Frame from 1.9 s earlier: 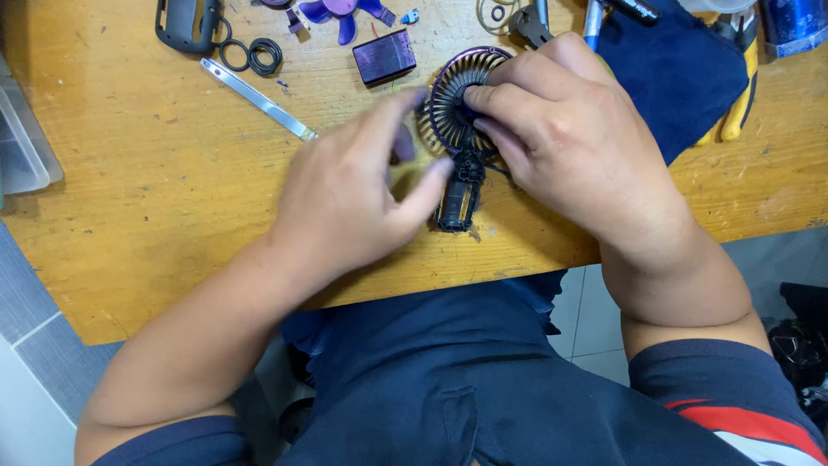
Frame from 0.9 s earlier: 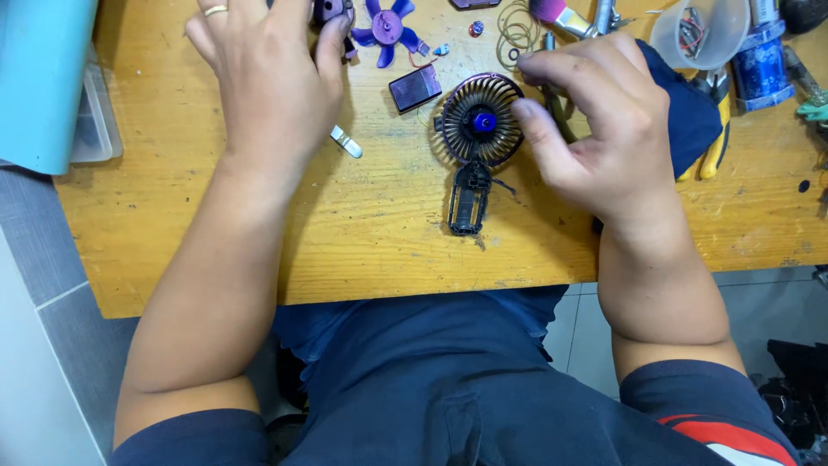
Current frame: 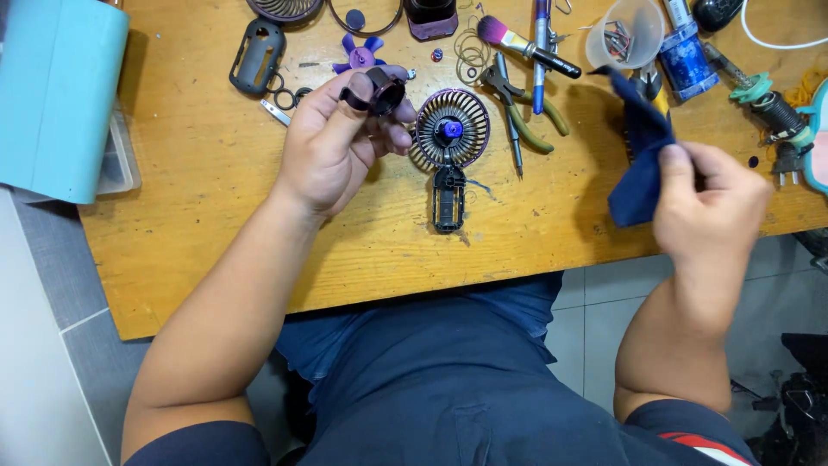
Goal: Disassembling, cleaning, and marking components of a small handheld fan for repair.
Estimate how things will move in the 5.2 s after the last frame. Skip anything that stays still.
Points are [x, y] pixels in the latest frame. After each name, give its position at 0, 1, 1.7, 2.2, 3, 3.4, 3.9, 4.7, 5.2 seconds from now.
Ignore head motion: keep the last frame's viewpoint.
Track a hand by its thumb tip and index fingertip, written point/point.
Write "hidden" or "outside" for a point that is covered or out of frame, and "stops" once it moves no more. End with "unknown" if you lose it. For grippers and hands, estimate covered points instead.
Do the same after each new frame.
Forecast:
dark blue cloth: [640, 149] [437, 70] [422, 92] [486, 108] [459, 114] [454, 146] [451, 126] [511, 144] [467, 141]
dark purple motor cover with bracket arm: [379, 93] [423, 137] [439, 180] [443, 166] [474, 164] [462, 174] [456, 169] [512, 154] [507, 145]
fan body with round grille, motor and black handle: [449, 149] [449, 149] [449, 149] [449, 149] [449, 149] [449, 149] [449, 149] [453, 77] [460, 60]
left hand: [364, 88]/[398, 80] [418, 137]/[440, 111] [432, 196]/[453, 156] [463, 199]/[431, 146] [458, 180]/[448, 131] [444, 154]/[435, 153] [443, 151]/[431, 151] [447, 178]/[428, 171] [394, 168]/[426, 144]
right hand: [674, 149]/[667, 150] [482, 112]/[464, 99] [474, 149]/[476, 128] [525, 169]/[497, 169] [490, 185]/[496, 133] [478, 194]/[474, 140] [473, 181]/[475, 160] [542, 166]/[545, 133] [533, 138]/[533, 113]

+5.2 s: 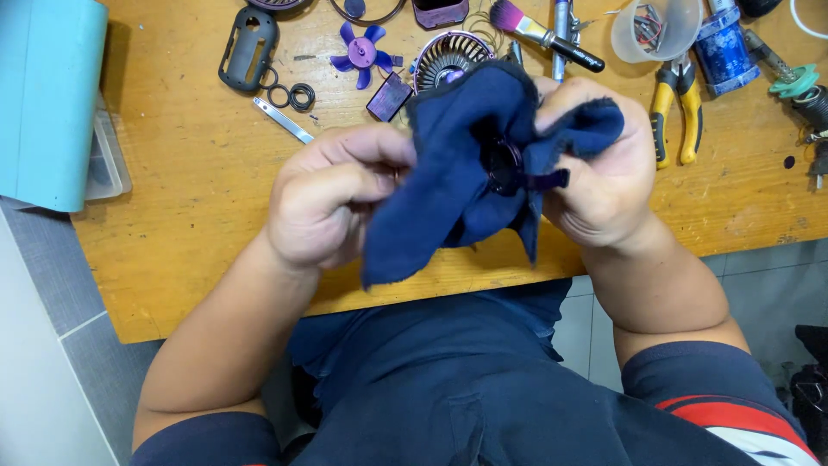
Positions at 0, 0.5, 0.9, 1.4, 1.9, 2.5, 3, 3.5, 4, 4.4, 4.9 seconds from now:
dark blue cloth: [466, 162] [454, 189] [441, 180] [469, 171] [474, 151] [492, 162] [474, 172] [479, 183] [491, 178] [506, 186] [465, 194]
dark purple motor cover with bracket arm: [508, 168] [475, 196] [463, 184] [482, 161] [473, 170] [463, 182] [461, 188] [451, 207] [481, 194] [518, 165] [477, 163]
left hand: [390, 188]/[424, 164] [459, 206]/[450, 149] [440, 184]/[424, 127] [450, 166]/[458, 172] [429, 164]/[442, 126] [446, 184]/[439, 89] [461, 218]/[470, 106] [427, 208]/[439, 100] [460, 248]/[471, 127] [459, 246]/[484, 194] [460, 330]/[463, 209]
right hand: [536, 163]/[537, 134] [498, 196]/[485, 154] [473, 194]/[463, 144] [495, 151]/[507, 136] [490, 151]/[490, 108] [483, 153]/[479, 120] [484, 162]/[473, 131] [473, 190]/[467, 148] [492, 165]/[482, 138] [522, 128]/[486, 126] [472, 149]/[471, 168]

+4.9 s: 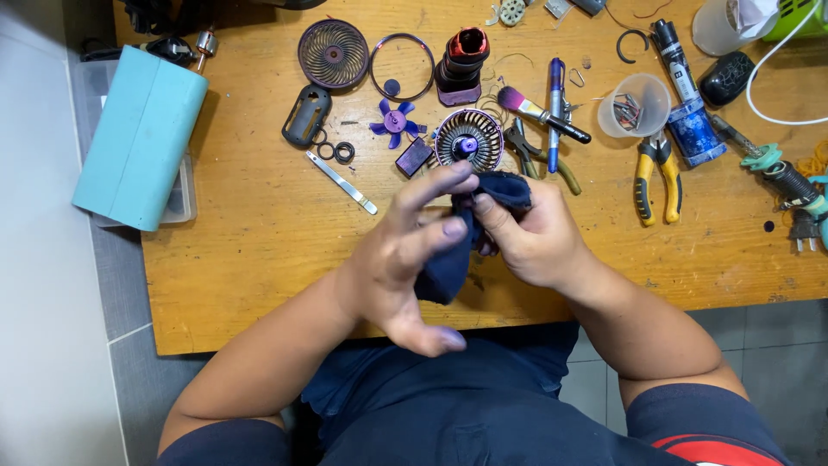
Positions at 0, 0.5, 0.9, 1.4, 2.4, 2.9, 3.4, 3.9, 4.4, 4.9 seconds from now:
dark blue cloth: [466, 233] [471, 238] [454, 247] [451, 238] [460, 248] [484, 226] [492, 208] [494, 234] [481, 238] [507, 243]
dark purple motor cover with bracket arm: [479, 214] [467, 219] [458, 224] [454, 222] [467, 233] [478, 221] [489, 210] [500, 199] [489, 205] [491, 185]
left hand: [459, 347]/[460, 232] [447, 367]/[453, 262] [429, 350]/[438, 209] [413, 345]/[417, 176] [355, 239]/[409, 144] [491, 360]/[517, 300] [418, 183]/[440, 137] [485, 220]/[488, 168] [470, 200]/[467, 208] [476, 221]/[468, 205]
right hand: [474, 201]/[474, 218] [474, 208]/[467, 195] [463, 219]/[462, 202] [459, 219]/[457, 194] [474, 233]/[465, 208] [490, 214]/[467, 196] [500, 199]/[502, 175] [502, 182]/[496, 182] [506, 204]/[497, 185] [521, 183]/[494, 186]

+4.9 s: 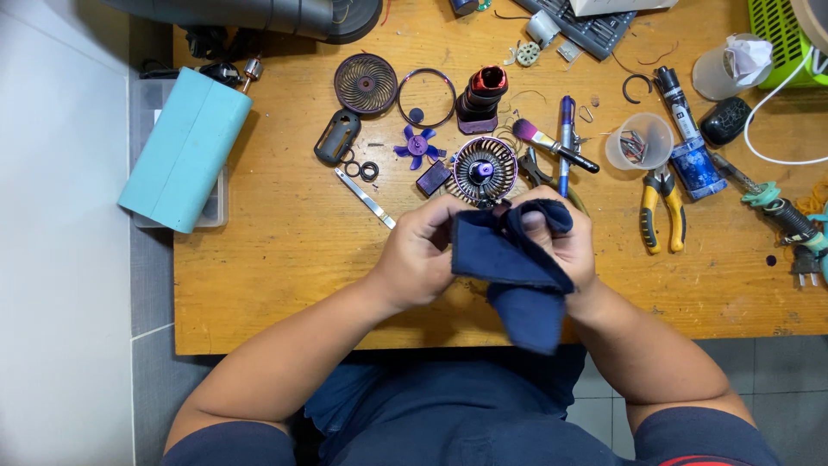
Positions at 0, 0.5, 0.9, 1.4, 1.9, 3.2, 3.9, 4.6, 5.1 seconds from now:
dark blue cloth: [515, 265] [490, 244] [476, 241] [477, 240] [483, 230] [481, 226] [476, 225] [483, 246] [470, 250]
dark purple motor cover with bracket arm: [501, 211] [485, 204] [474, 212] [464, 212] [479, 217] [488, 216] [470, 228] [473, 246] [476, 237]
left hand: [485, 243]/[479, 228] [480, 228]/[471, 225] [479, 234]/[461, 229] [476, 231]/[451, 234] [484, 240]/[457, 245] [468, 209]/[469, 200] [463, 209]/[478, 208] [474, 218]/[482, 224] [479, 218]/[490, 206]
right hand: [529, 210]/[503, 213] [511, 216]/[513, 195] [501, 223]/[507, 205] [501, 223]/[499, 202] [515, 212]/[507, 237] [503, 213]/[491, 201] [498, 213]/[487, 206] [505, 214]/[499, 214] [497, 218]/[495, 210]

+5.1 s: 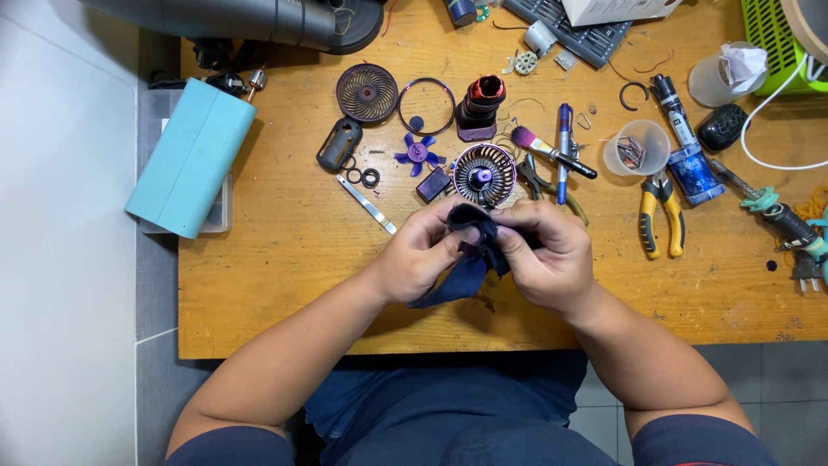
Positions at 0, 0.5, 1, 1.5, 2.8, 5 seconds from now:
dark blue cloth: [468, 259] [469, 249] [463, 256] [462, 259] [485, 225] [473, 252]
dark purple motor cover with bracket arm: [474, 246] [474, 235] [466, 249] [464, 251] [445, 213] hidden
left hand: [476, 227]/[487, 216] [470, 226]/[480, 211] [463, 229]/[476, 218] [459, 232]/[473, 222] [443, 204]/[454, 180] [383, 290]/[388, 277]
right hand: [494, 227]/[491, 220] [486, 220]/[484, 220] [476, 227]/[474, 228] [475, 228]/[472, 230] [550, 223]/[489, 177] [479, 241]/[458, 218]

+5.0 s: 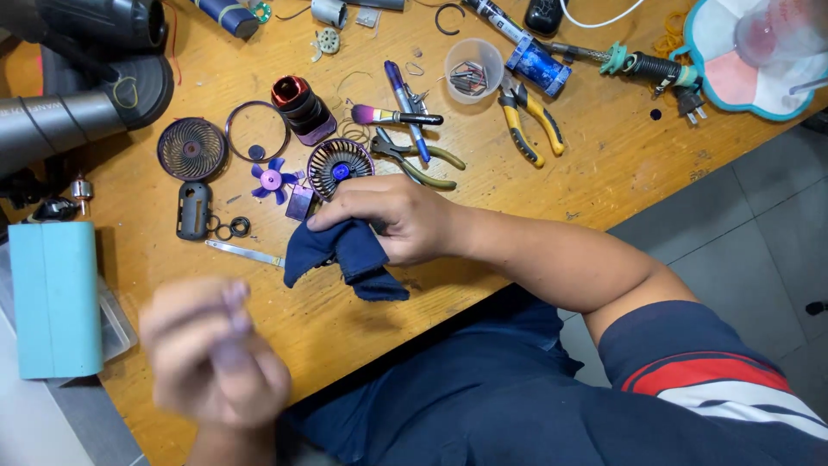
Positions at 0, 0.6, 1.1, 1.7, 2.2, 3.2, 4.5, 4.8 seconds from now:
dark blue cloth: [343, 255] [375, 246] [382, 243] [369, 241] [371, 249] [366, 238] [370, 230] [372, 227]
left hand: [245, 345]/[256, 325] [343, 247]/[344, 213] [337, 224]/[350, 216] [335, 218]/[346, 214] [338, 220]/[352, 217] [331, 223]/[334, 204] [341, 230]/[330, 208] [337, 227]/[336, 198]
right hand: [342, 243]/[314, 229] [340, 229]/[337, 222] [349, 224]/[355, 219] [339, 239]/[348, 224] [347, 241]/[364, 229] [336, 216]/[337, 206] [351, 199]/[342, 192] [355, 194]/[361, 200]

